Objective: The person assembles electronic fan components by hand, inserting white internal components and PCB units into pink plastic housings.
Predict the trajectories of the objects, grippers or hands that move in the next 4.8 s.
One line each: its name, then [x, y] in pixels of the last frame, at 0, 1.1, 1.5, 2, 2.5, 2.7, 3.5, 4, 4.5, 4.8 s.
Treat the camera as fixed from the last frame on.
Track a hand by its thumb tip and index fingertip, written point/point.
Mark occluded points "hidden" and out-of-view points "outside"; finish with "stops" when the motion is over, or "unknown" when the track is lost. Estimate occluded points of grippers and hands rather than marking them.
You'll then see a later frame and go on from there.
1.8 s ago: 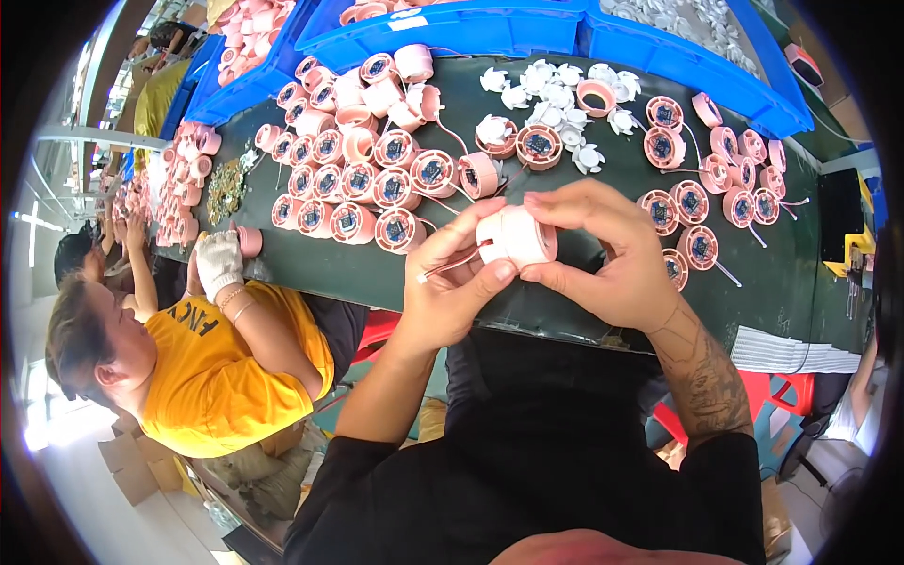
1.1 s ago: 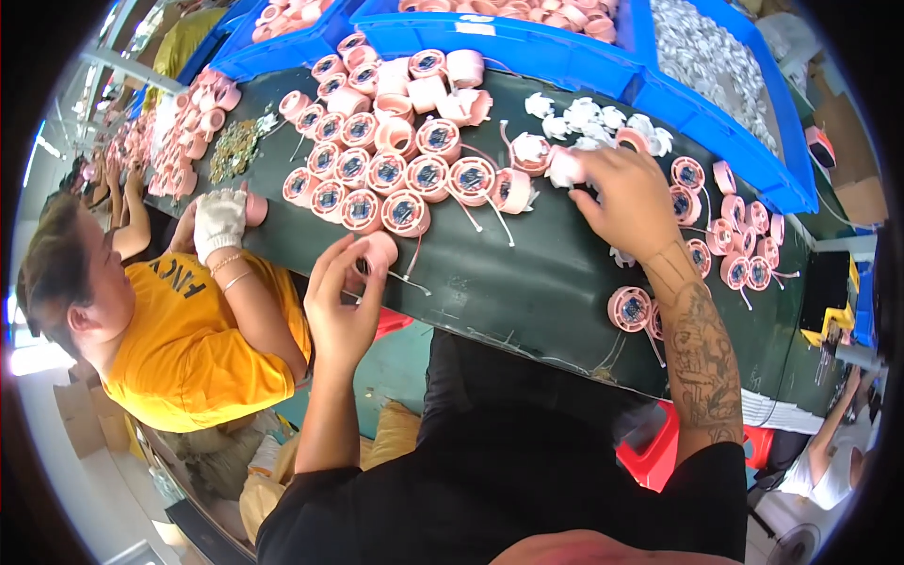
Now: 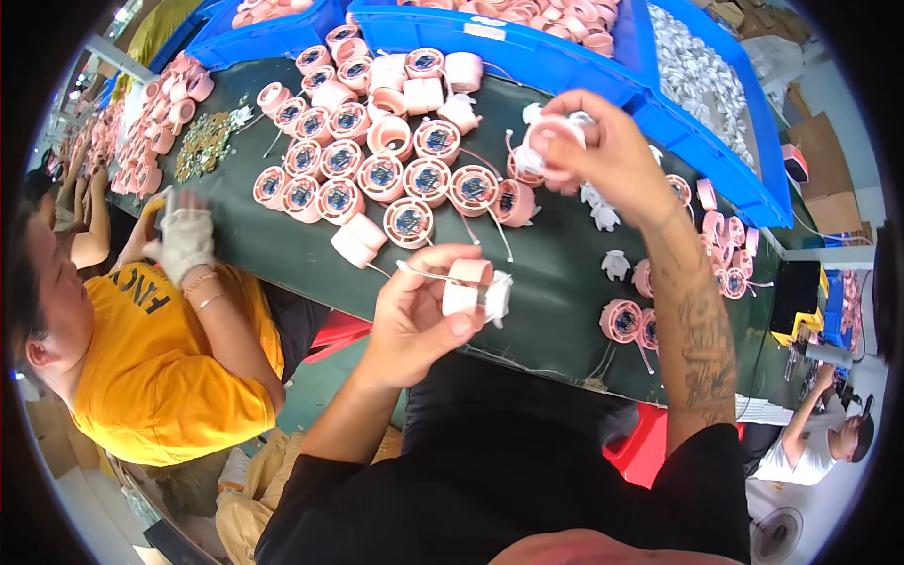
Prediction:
pink fan base with white impeller and wire: [473, 292] [522, 262] [555, 260] [544, 288] [449, 260] [416, 278] hidden hidden hidden hidden
pink ring cover: [554, 145] [594, 270] [600, 265] [560, 284] [470, 258] [439, 277] hidden hidden hidden hidden
pink fan base with white impeller and wire: [524, 165] [524, 165] [524, 165] [524, 165] [524, 165] [524, 165] [527, 136] [360, 166] [506, 226] [583, 299]
pink ring cover: hidden hidden hidden hidden hidden hidden hidden hidden [628, 249] [633, 329]
left hand: [476, 325]/[470, 244] [494, 282]/[507, 209] [568, 294]/[560, 229] [552, 304]/[551, 249] [459, 272]/[448, 221] [438, 295]/[429, 239] [436, 153]/[481, 168] [311, 174]/[367, 135] [474, 201]/[520, 170] [580, 291]/[585, 252]
right hand: [537, 137]/[542, 128] [625, 260]/[583, 247] [592, 281]/[601, 250] [637, 333]/[664, 285] [775, 353]/[799, 355] [733, 310]/[748, 301] [519, 166]/[529, 124] [427, 113]/[428, 109] [611, 282]/[641, 237] [620, 352]/[647, 306]

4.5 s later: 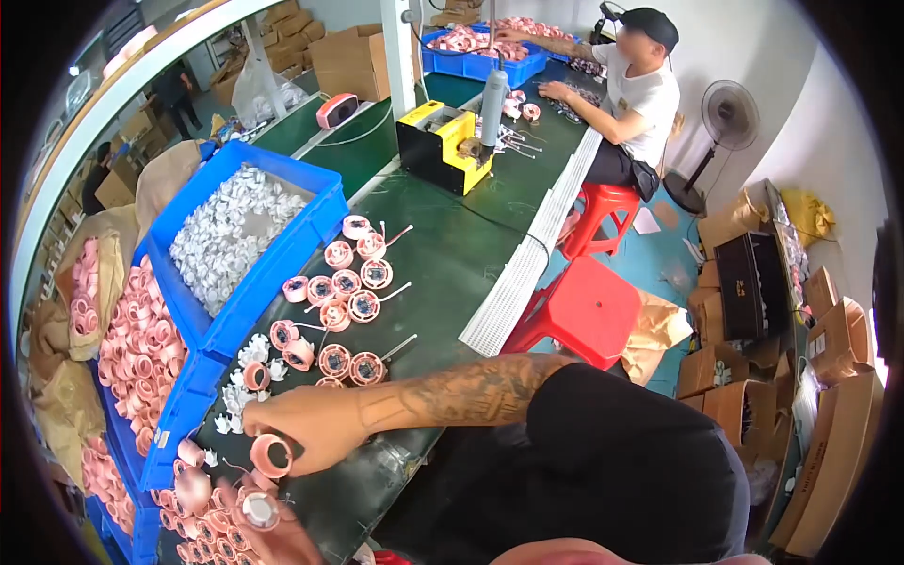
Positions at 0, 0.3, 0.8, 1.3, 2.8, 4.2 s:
pink fan base with white impeller and wire: [258, 508] [320, 476] [301, 479] [295, 485] [284, 491] [230, 475]
pink ring cover: [271, 455] [337, 458] [324, 446] [316, 455] [303, 466] [237, 467]
left hand: [236, 525]/[232, 485] [304, 484]/[296, 456] [280, 506]/[271, 463] [277, 512]/[272, 461] [264, 515]/[260, 472] [246, 469]/[222, 462]
right hand: [291, 473]/[267, 440] [355, 470]/[320, 444] [350, 470]/[316, 433] [339, 470]/[301, 434] [315, 467]/[290, 445] [419, 390]/[398, 349]

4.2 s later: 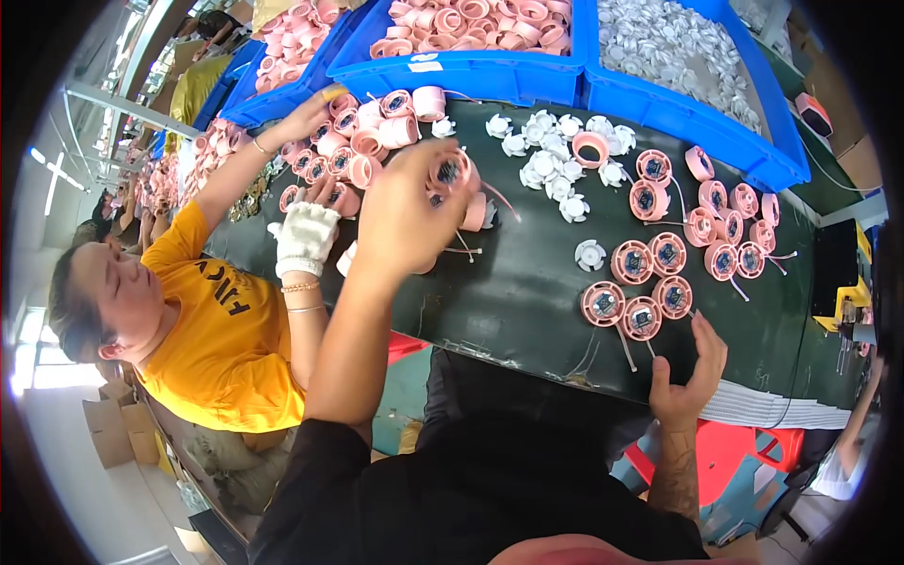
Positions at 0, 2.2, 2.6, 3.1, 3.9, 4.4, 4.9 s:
pink ring cover: hidden hidden hidden hidden hidden [518, 113] [566, 129]
pink ring cover: hidden hidden hidden hidden hidden [491, 133] [522, 154]
left hand: [471, 187]/[454, 152] [397, 150]/[418, 132] [347, 161]/[363, 150] [317, 148]/[327, 130] [373, 75]/[384, 58] [489, 125]/[522, 101] [498, 215]/[496, 181]
right hand: [658, 355]/[696, 317] [650, 336]/[671, 315] [652, 335]/[671, 321] [652, 335]/[668, 322] [654, 332]/[670, 320] [604, 365]/[634, 323] [626, 355]/[649, 311]

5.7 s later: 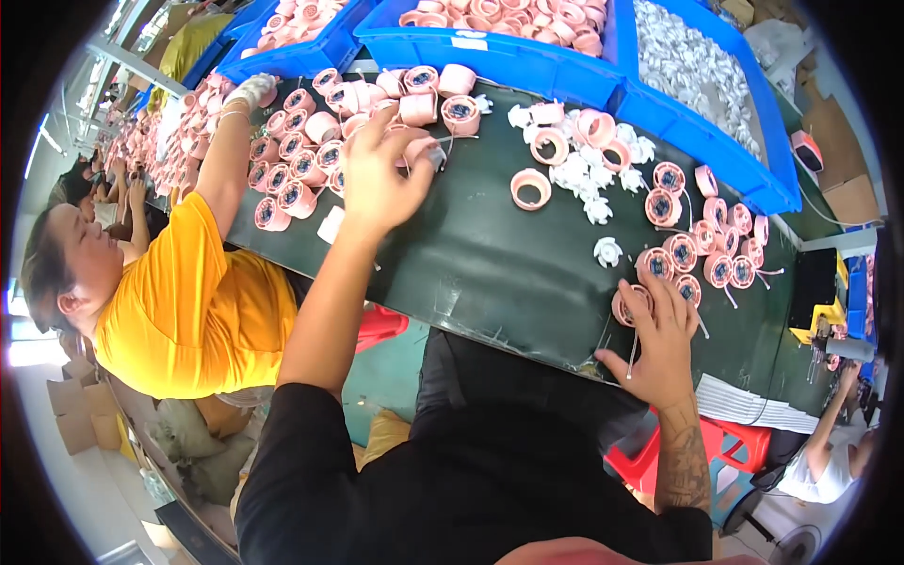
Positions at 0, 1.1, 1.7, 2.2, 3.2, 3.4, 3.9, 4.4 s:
pink fan base with white impeller and wire: [631, 304] [631, 304] [631, 304] [613, 306] [572, 312] [557, 326] [553, 253] [576, 247]
pink ring cover: hidden hidden hidden hidden [615, 278] [611, 300] [652, 255] [649, 255]
pink fan base with white impeller and wire: hidden [667, 322] [668, 327] [677, 325] [699, 322] hidden hidden hidden
left hand: [416, 150]/[418, 125] [461, 104]/[449, 88] [355, 132]/[339, 134] [300, 94]/[289, 98] [592, 254]/[618, 267] [582, 266]/[606, 290] [530, 218]/[575, 233] [540, 217]/[581, 211]
right hand: [610, 353]/[626, 286] [613, 366]/[659, 319] [615, 371]/[655, 327] [593, 303]/[596, 275] [647, 314]/[680, 252] [611, 320]/[608, 255] [669, 256]/[640, 227] [663, 264]/[647, 231]

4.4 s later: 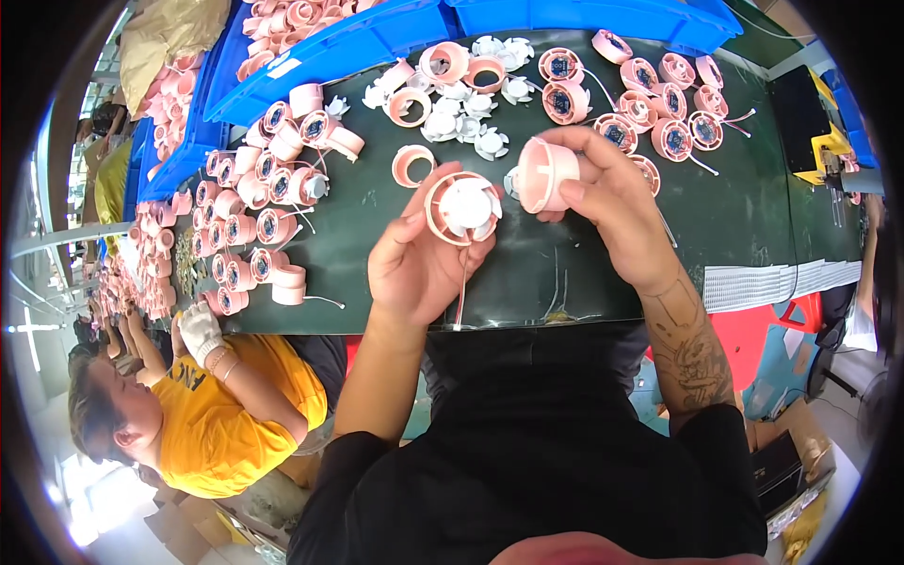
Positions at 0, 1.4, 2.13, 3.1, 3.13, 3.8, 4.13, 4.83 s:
pink fan base with white impeller and wire: [462, 208] [293, 225] hidden hidden hidden hidden hidden hidden
pink ring cover: [547, 175] [299, 221] hidden hidden hidden hidden hidden hidden
pink fan base with white impeller and wire: hidden [627, 223] [393, 246] [425, 218] [427, 219] [435, 223] [458, 216] [304, 224]
pink ring cover: [414, 165] [414, 165] [414, 165] [481, 208] [482, 209] [497, 205] [488, 205] hidden
pink fan base with white impeller and wire: [614, 134] [614, 134] [614, 134] [614, 134] [614, 134] [614, 134] [614, 134] [569, 154]
left hand: [403, 201]/[455, 164] [310, 220]/[278, 209] [355, 236]/[404, 219] [375, 233]/[413, 184] [376, 235]/[412, 185] [405, 249]/[416, 181] [474, 246]/[448, 177] [388, 240]/[367, 206]
right hand: [564, 181]/[535, 148] [622, 253]/[632, 210] [491, 161]/[492, 127] [489, 239]/[472, 169] [490, 239]/[473, 169] [510, 222]/[490, 174] [494, 237]/[480, 173] [572, 189]/[562, 132]

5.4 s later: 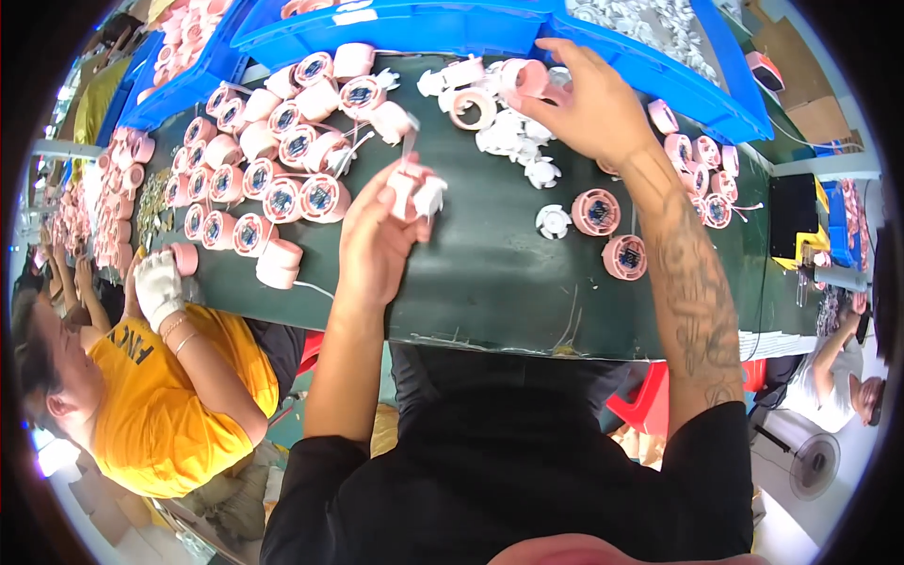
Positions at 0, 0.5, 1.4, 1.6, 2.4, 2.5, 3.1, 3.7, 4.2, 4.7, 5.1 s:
pink fan base with white impeller and wire: [414, 194] [424, 202] [452, 213] [452, 214] [371, 246] [341, 216] [372, 133] stops
pink ring cover: [525, 81] [519, 168] [528, 207] [526, 208] [390, 237] [357, 208] hidden hidden hidden hidden hidden
pink fan base with white impeller and wire: [624, 257] [624, 257] [624, 257] [624, 257] [624, 257] [628, 257] [500, 282] [362, 239] [537, 183] [481, 168] [511, 142]
pink ring cover: hidden hidden hidden hidden hidden hidden hidden hidden [597, 161] [573, 148] [581, 140]
left hand: [392, 189]/[410, 156] [403, 212]/[424, 160] [411, 217]/[453, 166] [406, 213]/[456, 169] [382, 263]/[365, 219] [353, 239]/[331, 199] [514, 306]/[509, 258] [321, 219]/[384, 214] [487, 135]/[548, 162] [424, 131]/[513, 157] [473, 136]/[505, 115]
right hand: [522, 100]/[540, 57] [525, 191]/[527, 144] [526, 239]/[538, 173] [524, 243]/[531, 173] [592, 253]/[606, 175] [605, 264]/[622, 198] [508, 308]/[477, 272] [494, 76]/[505, 69] [594, 158]/[578, 134] [545, 184]/[571, 113] [601, 140]/[587, 99]

